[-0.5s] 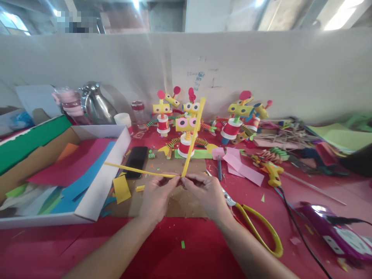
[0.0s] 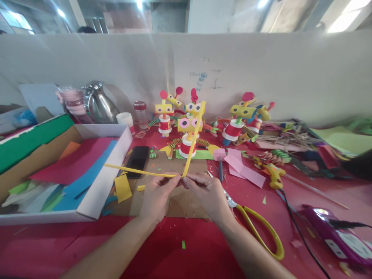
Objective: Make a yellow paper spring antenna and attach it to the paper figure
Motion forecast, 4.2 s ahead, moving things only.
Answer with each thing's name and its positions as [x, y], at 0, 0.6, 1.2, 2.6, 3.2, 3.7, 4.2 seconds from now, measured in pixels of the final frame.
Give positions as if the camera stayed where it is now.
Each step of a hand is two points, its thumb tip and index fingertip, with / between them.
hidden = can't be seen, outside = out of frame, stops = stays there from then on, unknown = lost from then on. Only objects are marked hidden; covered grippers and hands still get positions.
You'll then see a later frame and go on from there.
left hand: [181, 175]/[182, 175] [181, 177]/[179, 174] [184, 183]/[178, 177] [184, 183]/[183, 185] [182, 180]/[179, 181] [178, 180]/[177, 179] [182, 184]/[178, 185]
right hand: [186, 178]/[178, 176] [187, 179]/[181, 177] [184, 183]/[180, 183] [184, 181]/[181, 183] [185, 178]/[182, 179] [183, 181]/[179, 177] [183, 186]/[177, 184]

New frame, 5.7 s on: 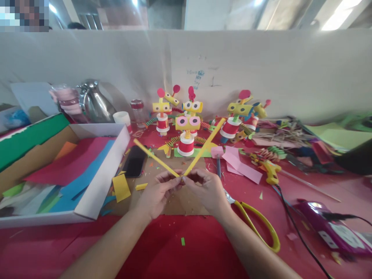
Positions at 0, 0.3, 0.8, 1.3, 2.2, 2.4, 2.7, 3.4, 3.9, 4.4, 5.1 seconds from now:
left hand: [182, 178]/[182, 172] [183, 177]/[182, 175] [179, 176]/[178, 172] [179, 178]/[177, 174] [181, 181]/[176, 177] [181, 180]/[176, 176] [180, 178]/[176, 175] [179, 175]/[178, 177] [185, 180]/[183, 175] [179, 178]/[178, 176] [179, 177]/[178, 175]
right hand: [185, 178]/[181, 178] [185, 175]/[184, 178] [191, 173]/[184, 174] [183, 180]/[180, 177] [182, 181]/[179, 180] [182, 182]/[177, 181] [181, 182]/[173, 180] [181, 179]/[178, 181] [188, 178]/[184, 182] [184, 179]/[179, 178] [182, 178]/[177, 176]

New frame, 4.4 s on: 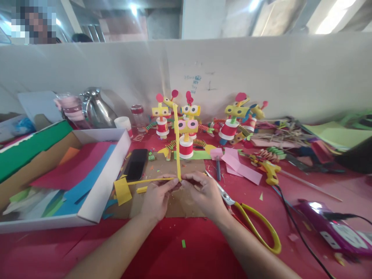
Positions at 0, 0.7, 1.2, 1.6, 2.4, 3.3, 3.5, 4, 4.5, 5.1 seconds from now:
joined yellow paper strips: [179, 179] [179, 177] [182, 179] [180, 181] [180, 178] [179, 179] [177, 179] [172, 176] [176, 178] [174, 175]
right hand: [183, 181]/[178, 180] [181, 180]/[176, 179] [184, 180]/[181, 180] [181, 182]/[177, 182] [182, 179]/[176, 176] [180, 181]/[177, 178] [180, 180]/[175, 178] [190, 170]/[191, 169] [184, 181]/[178, 181] [179, 174]/[177, 169]

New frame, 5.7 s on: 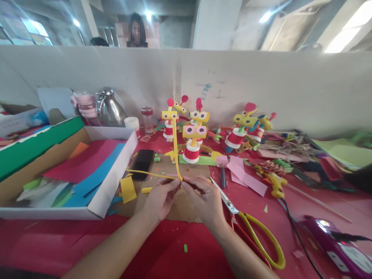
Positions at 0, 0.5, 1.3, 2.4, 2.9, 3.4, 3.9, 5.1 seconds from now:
left hand: [180, 180]/[175, 177] [183, 179]/[182, 177] [184, 182]/[181, 179] [185, 180]/[186, 180] [184, 178]/[181, 177] [183, 179]/[180, 177] [184, 180]/[185, 176] [185, 182]/[181, 180]

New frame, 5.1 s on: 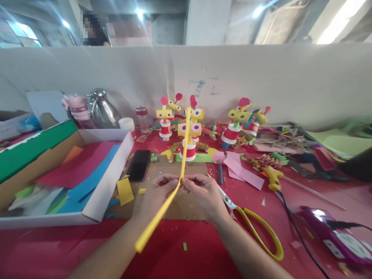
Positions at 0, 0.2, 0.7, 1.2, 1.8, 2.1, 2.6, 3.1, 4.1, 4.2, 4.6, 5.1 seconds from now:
left hand: [180, 181]/[177, 178] [182, 181]/[178, 178] [179, 180]/[175, 177] [179, 177]/[179, 174] [178, 180]/[173, 177] [177, 185]/[170, 173] [180, 186]/[180, 182] [180, 181]/[176, 183] [181, 180]/[180, 177] [181, 180]/[179, 177] [180, 178]/[178, 177] [179, 180]/[175, 176]
right hand: [183, 179]/[181, 181] [182, 180]/[179, 179] [181, 183]/[174, 180] [182, 179]/[176, 177] [178, 185]/[178, 176] [177, 187]/[175, 179] [183, 185]/[177, 182] [181, 182]/[176, 174] [184, 178]/[179, 178] stops

